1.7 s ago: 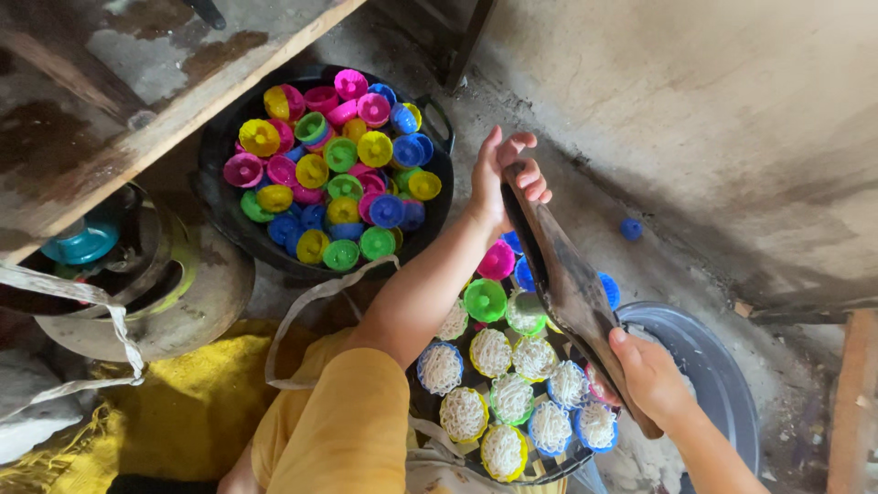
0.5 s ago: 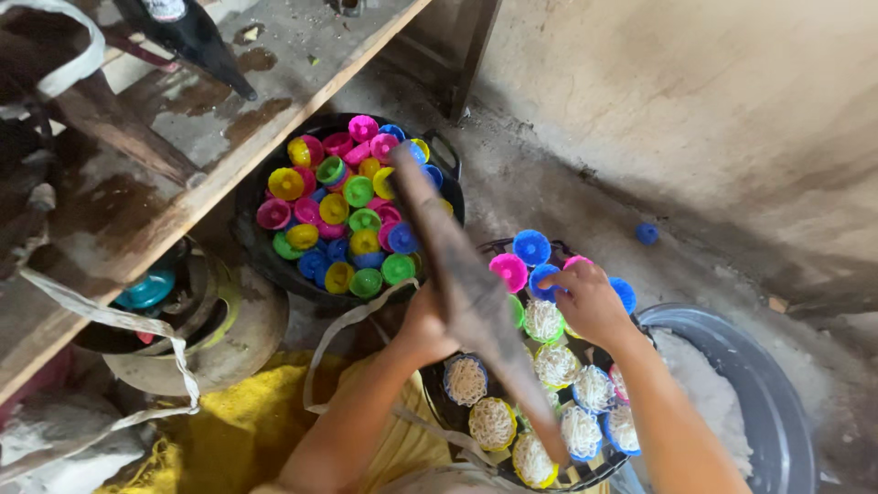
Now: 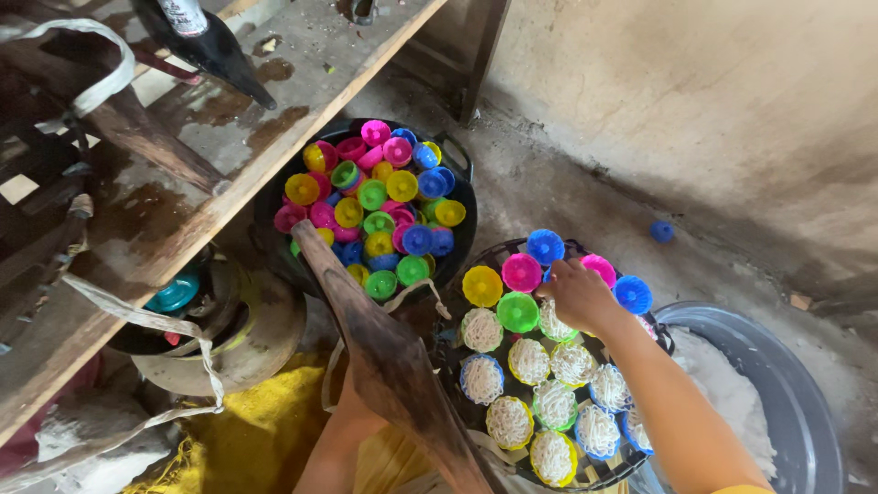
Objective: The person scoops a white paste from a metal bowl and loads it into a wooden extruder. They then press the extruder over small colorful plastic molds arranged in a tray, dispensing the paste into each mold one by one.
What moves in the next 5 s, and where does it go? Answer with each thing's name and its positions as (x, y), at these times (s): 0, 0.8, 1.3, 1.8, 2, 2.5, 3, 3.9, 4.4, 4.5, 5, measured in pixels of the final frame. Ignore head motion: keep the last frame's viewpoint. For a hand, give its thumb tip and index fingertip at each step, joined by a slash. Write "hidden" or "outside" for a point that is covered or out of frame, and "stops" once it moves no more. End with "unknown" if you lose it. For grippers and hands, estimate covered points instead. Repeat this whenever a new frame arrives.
wooden extruder handle with metal barrel: hidden hidden hidden hidden (594, 397) outside outside outside outside outside outside
wooden extruder handle with white plunger: (388, 364) (397, 368) (396, 373) (441, 361) (633, 393) outside outside outside outside outside outside
left hand: (418, 390)/(399, 337) (421, 397)/(406, 345) (422, 404)/(408, 357) (460, 394)/(456, 355) (585, 411)/(570, 385) outside outside outside outside outside/(836, 487) outside
right hand: (561, 298)/(536, 295) (588, 317)/(561, 302) (591, 313)/(573, 301) (581, 320)/(572, 293) (633, 361)/(639, 299) outside outside outside outside outside outside

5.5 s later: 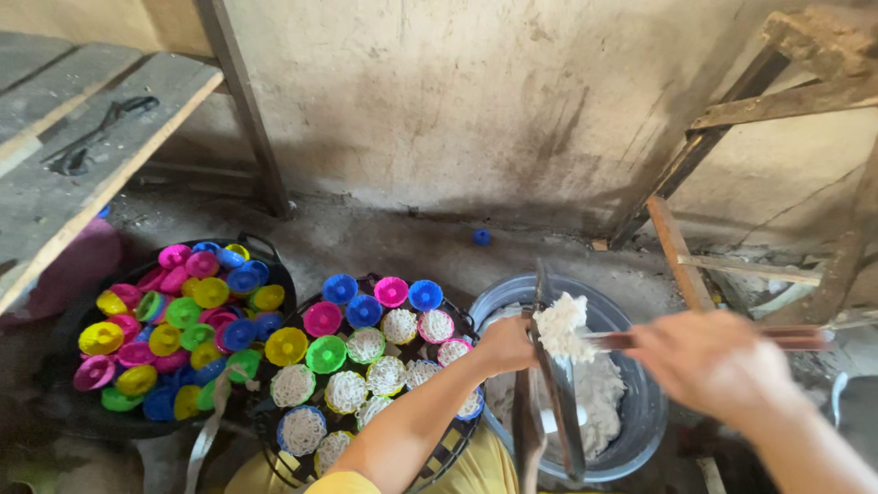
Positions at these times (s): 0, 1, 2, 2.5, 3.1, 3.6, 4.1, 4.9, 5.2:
wooden extruder handle with metal barrel: (551, 350) (552, 342) (559, 350) (544, 333) (566, 344) (570, 352) (529, 344) (329, 345) (274, 330)
wooden extruder handle with white plunger: (530, 419) (532, 407) (529, 404) (576, 401) (558, 404) (553, 433) (532, 418) (423, 312) (305, 303)
wooden-handled spatula: (631, 340) (661, 332) (634, 336) (615, 329) (628, 353) (633, 348) (612, 389) hidden hidden
left hand: (546, 361)/(541, 336) (541, 350)/(540, 326) (564, 359)/(552, 334) (548, 332)/(548, 314) (566, 346)/(552, 324) (569, 366)/(560, 347) (525, 348)/(523, 337) (346, 357)/(362, 307) (287, 345)/(288, 306)
right hand: (632, 358)/(637, 339) (700, 336)/(731, 322) (620, 352)/(635, 331) (633, 352)/(631, 344) (626, 358)/(646, 354) (631, 365)/(647, 356) (627, 411)/(630, 400) (424, 350)/(450, 267) (316, 375)/(308, 284)

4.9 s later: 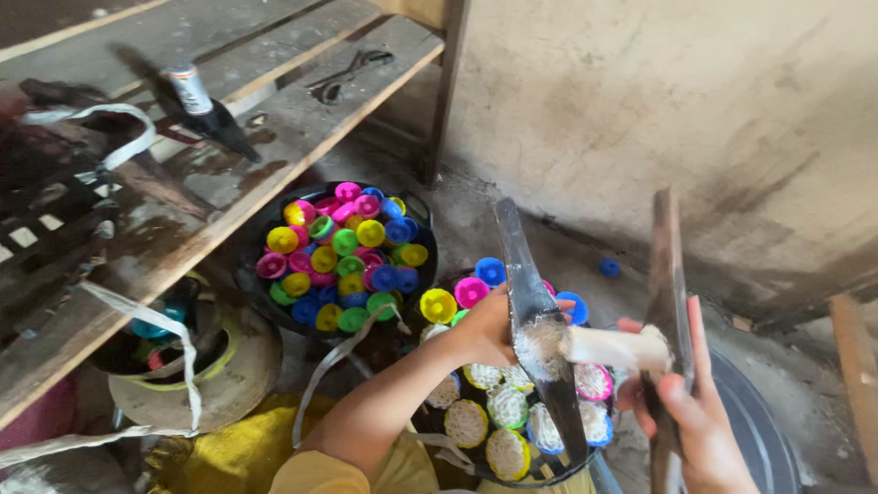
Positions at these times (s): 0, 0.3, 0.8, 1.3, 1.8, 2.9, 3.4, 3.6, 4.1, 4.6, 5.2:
wooden extruder handle with metal barrel: (539, 340) (497, 308) (484, 277) (485, 287) (474, 291) (467, 277) (463, 282) (471, 267) (454, 277) (445, 264) (439, 265)
wooden extruder handle with white plunger: (663, 350) (561, 300) (530, 268) (532, 261) (507, 273) (490, 269) (485, 275) (497, 258) (471, 262) (462, 251) (454, 254)
left hand: (556, 359)/(581, 317) (505, 326)/(519, 292) (483, 296)/(500, 238) (417, 155)/(459, 150) (383, 187)/(419, 169) (386, 177)/(417, 170) (384, 172)/(417, 170) (385, 166)/(427, 144) (365, 174)/(408, 159) (358, 169)/(395, 161) (350, 170)/(387, 167)
right hand: (671, 390)/(696, 314) (542, 367)/(582, 287) (560, 310)/(517, 313) (581, 286)/(539, 326) (553, 298)/(536, 328) (534, 297)/(537, 320) (527, 312)/(532, 324) (542, 300)/(536, 309) (522, 283)/(516, 325) (505, 273)/(513, 305) (496, 277)/(507, 303)

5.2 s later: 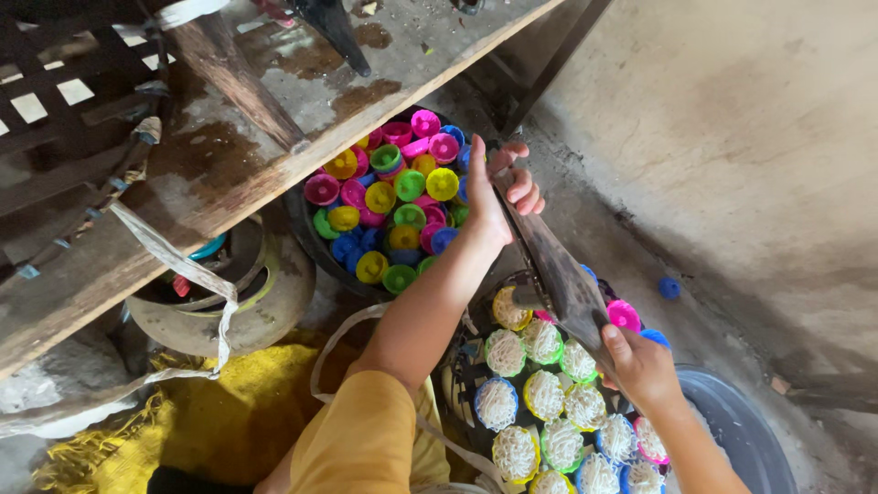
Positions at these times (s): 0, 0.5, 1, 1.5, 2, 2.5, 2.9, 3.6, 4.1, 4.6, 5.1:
wooden extruder handle with metal barrel: (545, 296) (545, 316) (546, 317) (558, 307) (612, 337) (688, 424) outside outside outside outside outside
wooden extruder handle with white plunger: (569, 291) (571, 312) (579, 316) (592, 311) (648, 343) (726, 439) outside outside outside outside outside
left hand: (471, 138)/(524, 152) (486, 154)/(523, 182) (532, 281)/(523, 304) (514, 305)/(500, 295) (524, 359)/(514, 295) (518, 398)/(485, 334) (542, 411)/(510, 339) outside outside outside outside
right hand: (606, 329)/(602, 358) (612, 349)/(598, 372) (616, 369)/(599, 392) (623, 365)/(599, 385) (678, 403)/(638, 416) outside outside outside outside outside outside

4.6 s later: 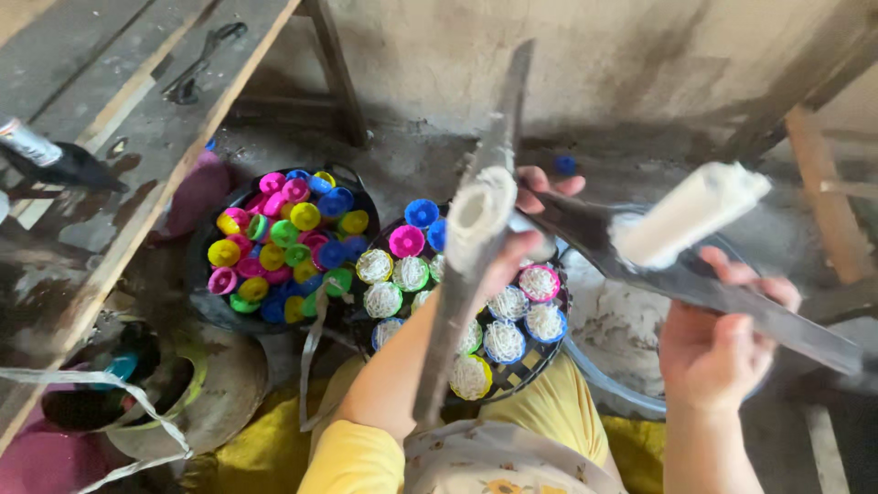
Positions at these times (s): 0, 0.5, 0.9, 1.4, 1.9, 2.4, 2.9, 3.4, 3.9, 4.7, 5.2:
wooden extruder handle with metal barrel: (477, 220) (390, 209) (440, 207) (465, 229) (544, 244) (639, 310) (618, 277) (659, 296) (612, 272) (643, 293) (609, 269)
wooden extruder handle with white plunger: (652, 254) (544, 222) (567, 219) (589, 255) (605, 294) (622, 344) (617, 336) (625, 332) (623, 334) (614, 324) (606, 320)
wooden-handled spatula: (678, 371) (671, 356) (696, 355) (666, 374) (697, 355) (808, 290) (794, 270) (757, 277) (786, 255) (782, 278) (834, 250)
left hand: (538, 241)/(531, 211) (430, 218)/(441, 175) (491, 221)/(483, 175) (520, 253)/(518, 206) (571, 271)/(576, 247) (645, 304)/(642, 283) (626, 271)/(621, 255) (657, 297)/(648, 274) (615, 268)/(614, 252) (643, 290)/(634, 270) (621, 269)/(615, 251)
right hand: (730, 323)/(756, 286) (682, 369)/(682, 367) (718, 366)/(712, 362) (666, 374)/(669, 372) (736, 373)/(724, 368) (844, 308)/(827, 278) (825, 289)/(850, 256) (741, 295)/(754, 269) (813, 271)/(849, 244) (797, 287)/(825, 272) (828, 270)/(863, 234)

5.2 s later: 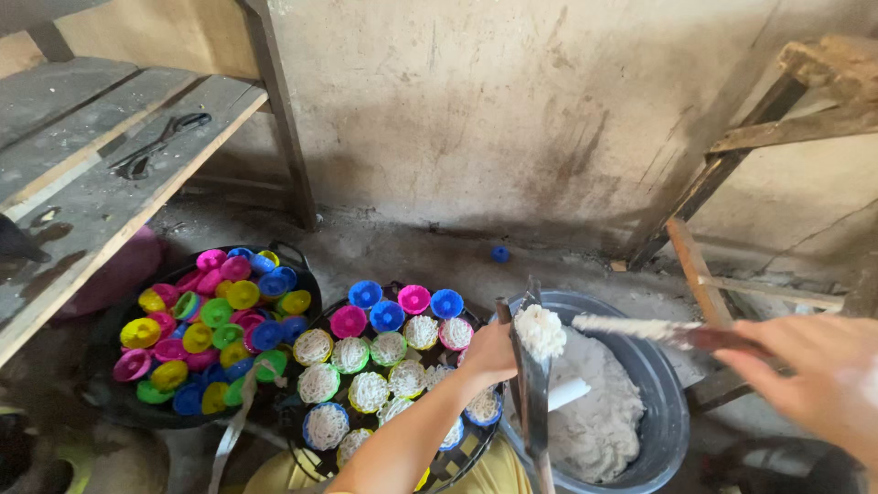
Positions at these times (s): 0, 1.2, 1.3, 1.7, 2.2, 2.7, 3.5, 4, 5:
wooden extruder handle with metal barrel: (535, 354) (571, 368) (553, 362) (567, 355) (580, 361) (547, 334) (350, 367) (324, 403) (101, 478)
wooden extruder handle with white plunger: (535, 405) (566, 402) (566, 393) (562, 396) (555, 401) (553, 397) (528, 368) (343, 395) (101, 460)
wooden-handled spatula: (693, 336) (608, 375) (623, 392) (634, 380) (641, 387) (637, 407) hidden hidden hidden
left hand: (544, 354)/(539, 337) (575, 363)/(569, 342) (559, 346)/(554, 328) (565, 341)/(557, 330) (569, 350)/(568, 336) (547, 335)/(541, 331) (372, 387)/(380, 312) (328, 420)/(324, 392) (149, 464)/(153, 409)
right hand: (696, 354)/(715, 324) (625, 396)/(621, 386) (639, 417)/(639, 403) (640, 396)/(662, 393) (645, 407)/(666, 403) (647, 429)/(650, 413) (549, 403)/(510, 335) (359, 479)/(347, 395) (461, 326)/(463, 315)

